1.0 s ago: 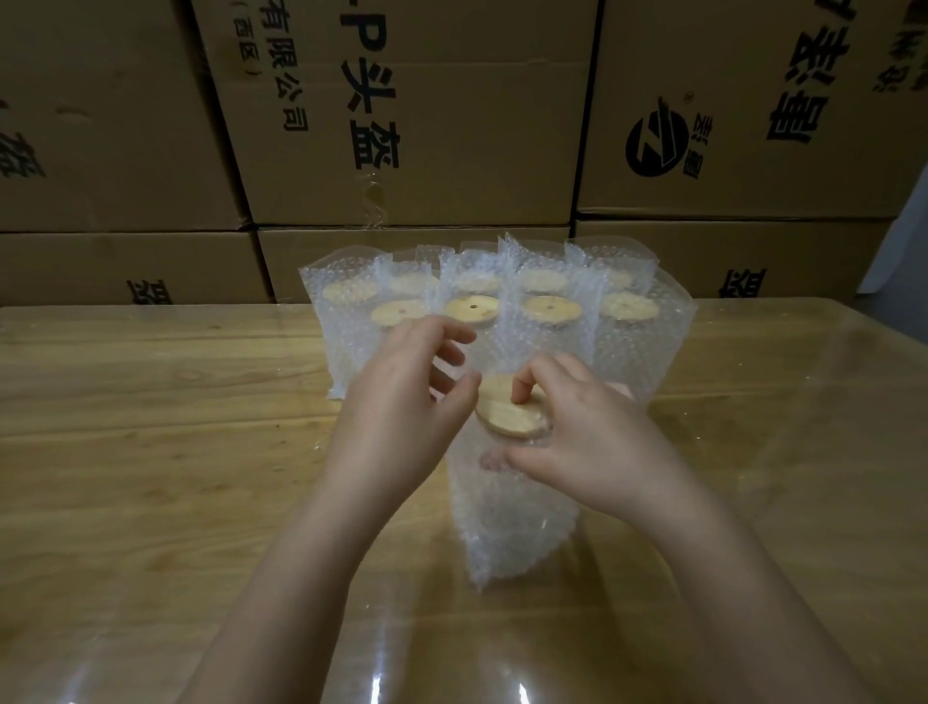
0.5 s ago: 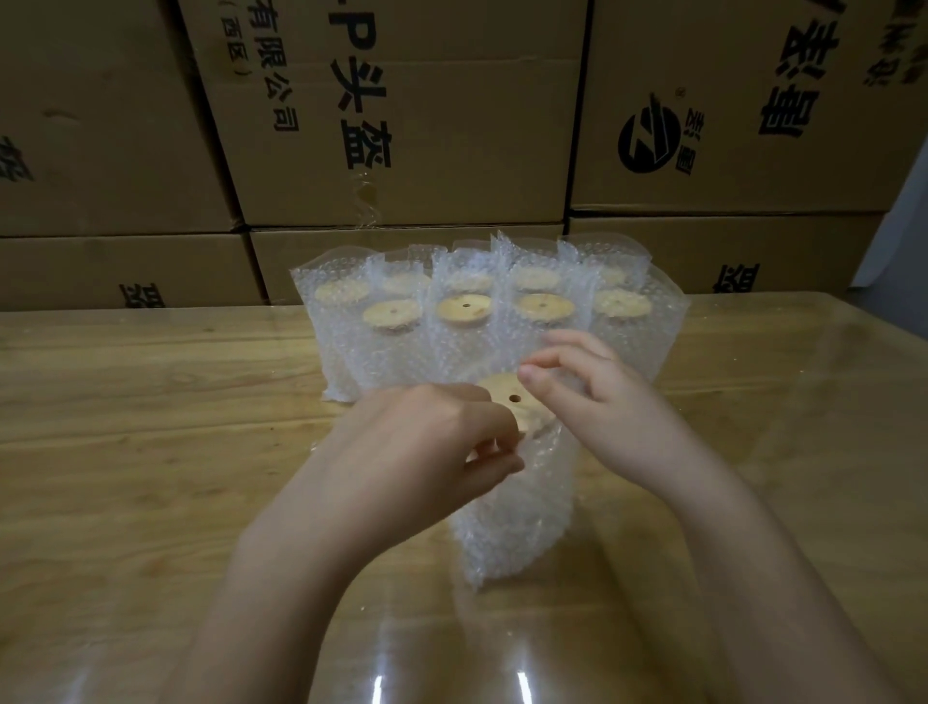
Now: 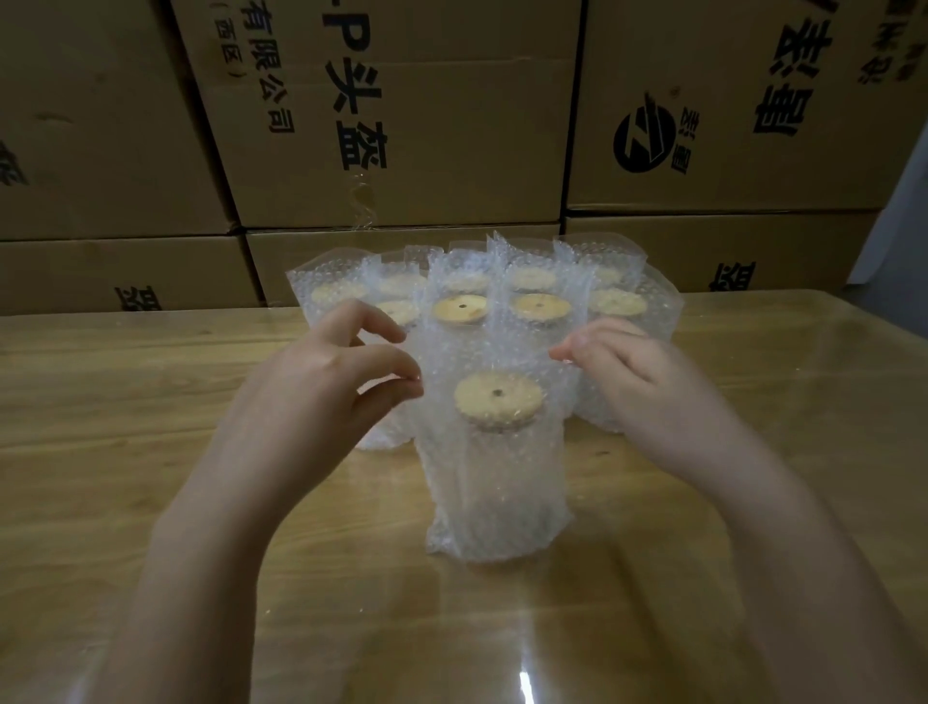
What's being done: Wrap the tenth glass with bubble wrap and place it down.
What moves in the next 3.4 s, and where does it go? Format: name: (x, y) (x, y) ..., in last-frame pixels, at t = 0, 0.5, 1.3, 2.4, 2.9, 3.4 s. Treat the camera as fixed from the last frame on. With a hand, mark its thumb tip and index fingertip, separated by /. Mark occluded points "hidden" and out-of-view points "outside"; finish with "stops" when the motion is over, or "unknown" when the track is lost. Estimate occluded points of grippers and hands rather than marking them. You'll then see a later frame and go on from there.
glass with bamboo lid: (499, 459) (501, 470) (505, 474) (509, 473) (310, 434) (309, 392)
bubble wrap bag: (494, 457) (497, 460) (505, 462) (513, 460) (306, 422) (303, 379)
left hand: (424, 386)/(419, 390) (415, 395)/(418, 396) (435, 445)/(424, 334) (525, 464)/(494, 425) (315, 433)/(304, 409) (337, 393)/(274, 360)
right hand: (571, 326)/(547, 361) (584, 359)/(567, 369) (596, 370)/(590, 371) (562, 391)/(554, 394) (546, 476)/(537, 488) (545, 474)/(536, 486)

